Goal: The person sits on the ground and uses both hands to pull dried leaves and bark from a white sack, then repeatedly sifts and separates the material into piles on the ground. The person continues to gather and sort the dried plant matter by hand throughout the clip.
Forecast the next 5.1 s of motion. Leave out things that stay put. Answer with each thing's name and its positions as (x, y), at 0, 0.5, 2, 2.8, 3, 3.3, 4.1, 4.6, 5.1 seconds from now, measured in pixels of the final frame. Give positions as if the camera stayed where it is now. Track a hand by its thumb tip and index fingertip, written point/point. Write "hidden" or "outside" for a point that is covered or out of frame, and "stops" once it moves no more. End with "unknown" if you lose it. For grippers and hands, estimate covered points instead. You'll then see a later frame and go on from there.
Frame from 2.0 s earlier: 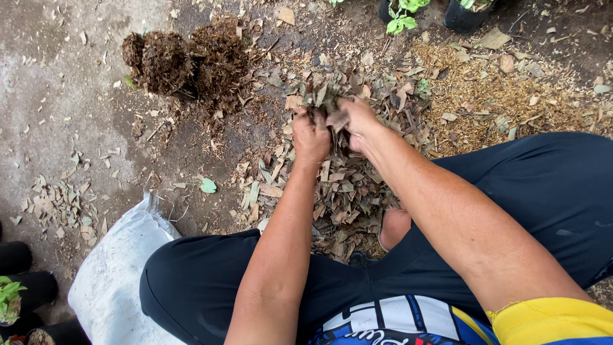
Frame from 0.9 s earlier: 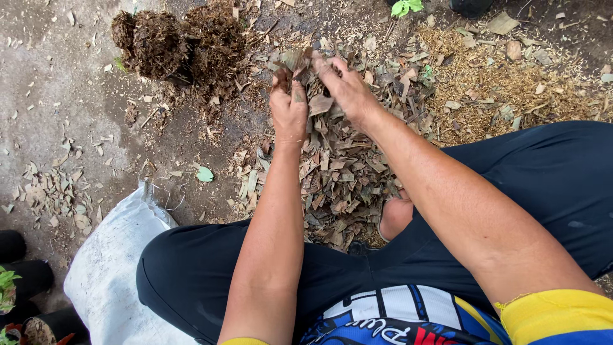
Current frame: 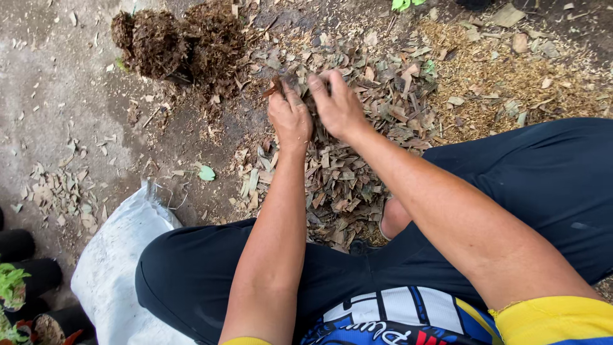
bunch of dried brown leaves: (291, 86) (300, 86) (304, 95) (296, 115) (319, 127) (339, 157) (309, 129) (308, 100) (305, 98)
left hand: (292, 79)/(299, 92) (306, 89)/(317, 94) (305, 92)/(315, 91) (299, 121)/(304, 123) (323, 136)/(314, 134) (306, 142)/(283, 142) (316, 130)/(312, 122) (309, 105)/(311, 101) (292, 108)/(296, 104)
right hand: (319, 77)/(322, 86) (311, 98)/(313, 97) (315, 103)/(312, 102) (306, 114)/(310, 109) (327, 122)/(331, 108) (345, 129)/(353, 103) (316, 135)/(317, 113) (315, 103)/(311, 90) (325, 96)/(326, 109)

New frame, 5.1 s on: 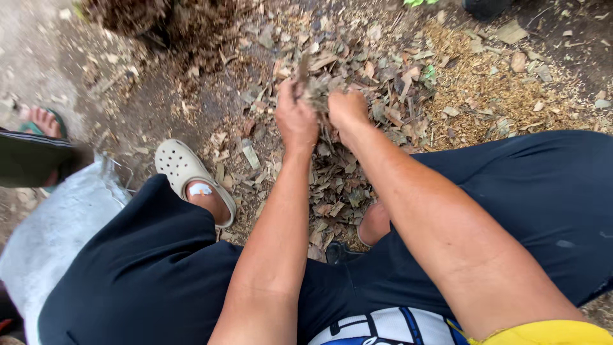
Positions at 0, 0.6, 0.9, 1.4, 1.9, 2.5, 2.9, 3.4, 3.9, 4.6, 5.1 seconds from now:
bunch of dried brown leaves: (314, 86) (296, 94) (310, 127) (318, 115) (318, 115) (382, 118) (378, 121) (377, 100) (377, 100) (349, 99) (406, 148)
left hand: (297, 95)/(303, 91) (283, 96)/(287, 98) (298, 129)/(302, 120) (322, 75)/(310, 65) (370, 85)/(374, 61) (382, 85)/(383, 39) (377, 86)/(378, 42) (354, 58)/(371, 10) (308, 42)/(321, 9) (324, 94)/(334, 86) (397, 162)/(399, 145)
right hand: (338, 87)/(335, 101) (307, 114)/(311, 110) (319, 141)/(317, 140) (328, 102)/(340, 102) (358, 74)/(362, 68) (396, 131)/(434, 146) (398, 141)/(424, 141) (410, 106)/(429, 116) (408, 150)/(428, 129) (347, 140)/(373, 117) (400, 176)/(428, 159)

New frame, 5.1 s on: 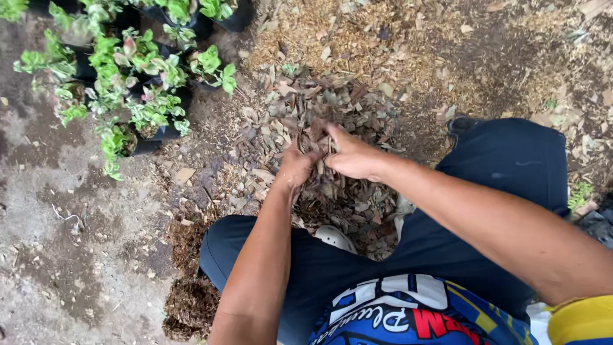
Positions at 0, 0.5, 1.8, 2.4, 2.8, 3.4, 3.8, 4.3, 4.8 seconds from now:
bunch of dried brown leaves: (314, 137) (306, 132) (322, 133) (333, 115) (306, 110) (259, 120) (245, 158) (241, 159) (217, 156)
left hand: (320, 151)/(314, 139) (298, 148)/(300, 137) (323, 131)/(321, 112) (328, 131)/(321, 123) (300, 114)/(301, 106) (256, 121)/(259, 123) (238, 150)/(248, 152) (221, 157)/(236, 156) (233, 164)/(239, 164)
right hand: (325, 159)/(325, 127) (307, 134)/(312, 119) (330, 116)/(331, 113) (340, 122)/(331, 107) (315, 124)/(321, 117) (276, 139)/(281, 119) (254, 165)/(250, 152) (249, 159)/(254, 167) (233, 155)/(234, 148)

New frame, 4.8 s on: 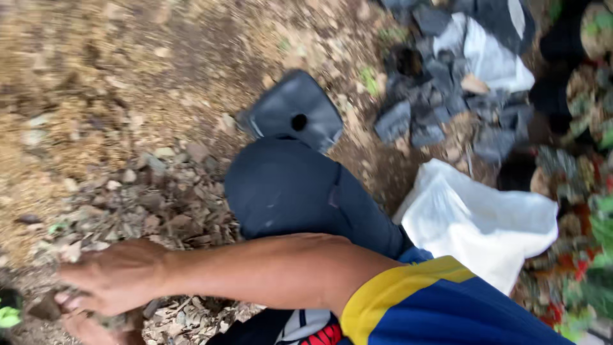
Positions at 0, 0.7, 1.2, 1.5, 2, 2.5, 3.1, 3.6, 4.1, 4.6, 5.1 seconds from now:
bunch of dried brown leaves: (62, 305) (143, 218) (188, 198) (186, 183) (180, 194) (194, 204) (168, 209) (175, 207) (189, 200) (219, 189) (218, 174)
left hand: (105, 281)/(119, 266) (116, 227)/(136, 212) (191, 199)/(164, 175) (189, 197)/(177, 176) (170, 192)/(168, 182) (199, 201)/(198, 183) (134, 211)/(150, 180) (154, 214)/(165, 190) (181, 200)/(189, 194) (218, 206)/(219, 209) (196, 198)/(200, 195)
right hand: (71, 307)/(75, 286) (146, 213)/(149, 210) (173, 163)/(191, 134) (193, 180)/(201, 167) (203, 183)/(207, 162) (210, 216)/(200, 212) (176, 230)/(153, 194) (183, 205)/(168, 197) (194, 209)/(210, 207) (231, 188)/(238, 177) (240, 162)/(245, 153)

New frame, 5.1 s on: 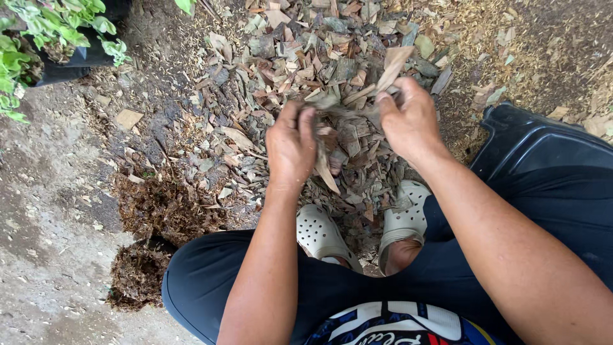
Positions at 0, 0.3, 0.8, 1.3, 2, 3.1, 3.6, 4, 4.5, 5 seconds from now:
bunch of dried brown leaves: (347, 101) (342, 137) (342, 116) (331, 115) (337, 122) (327, 93) (340, 109) (342, 100) (340, 129) (353, 105)
left hand: (313, 111)/(312, 111) (298, 127)/(270, 137) (337, 135)/(338, 138) (326, 139)/(331, 137) (331, 131)/(328, 118) (342, 116)/(339, 100) (341, 112)/(345, 104) (339, 116)/(344, 89) (343, 135)/(346, 125) (345, 110)/(346, 104)
right hand: (380, 100)/(382, 94) (393, 132)/(417, 122) (357, 148)/(361, 132) (341, 119)/(344, 102) (352, 98)/(354, 103) (376, 83)/(352, 77) (354, 101)/(362, 83) (363, 109)/(363, 102) (352, 107)/(356, 106) (373, 80)/(355, 90)

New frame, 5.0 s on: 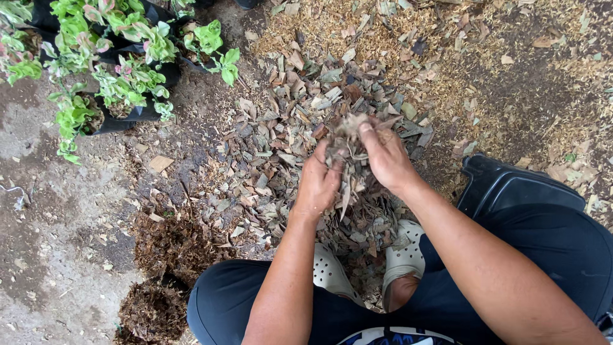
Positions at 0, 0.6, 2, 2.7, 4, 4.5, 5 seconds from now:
bunch of dried brown leaves: (349, 149) (340, 141) (346, 158) (335, 153) (346, 161) (328, 160) (336, 151)
left hand: (342, 152)/(343, 148) (334, 148)/(330, 152) (330, 144)/(329, 152) (324, 153)/(328, 141) (340, 164)/(342, 165) (325, 161)/(331, 161) (327, 168)/(332, 143)
right hand: (363, 129)/(351, 138) (347, 140)/(342, 125) (353, 146)/(342, 148) (335, 166)/(338, 144) (364, 149)/(361, 138) (337, 143)/(347, 123) (349, 135)/(343, 134)

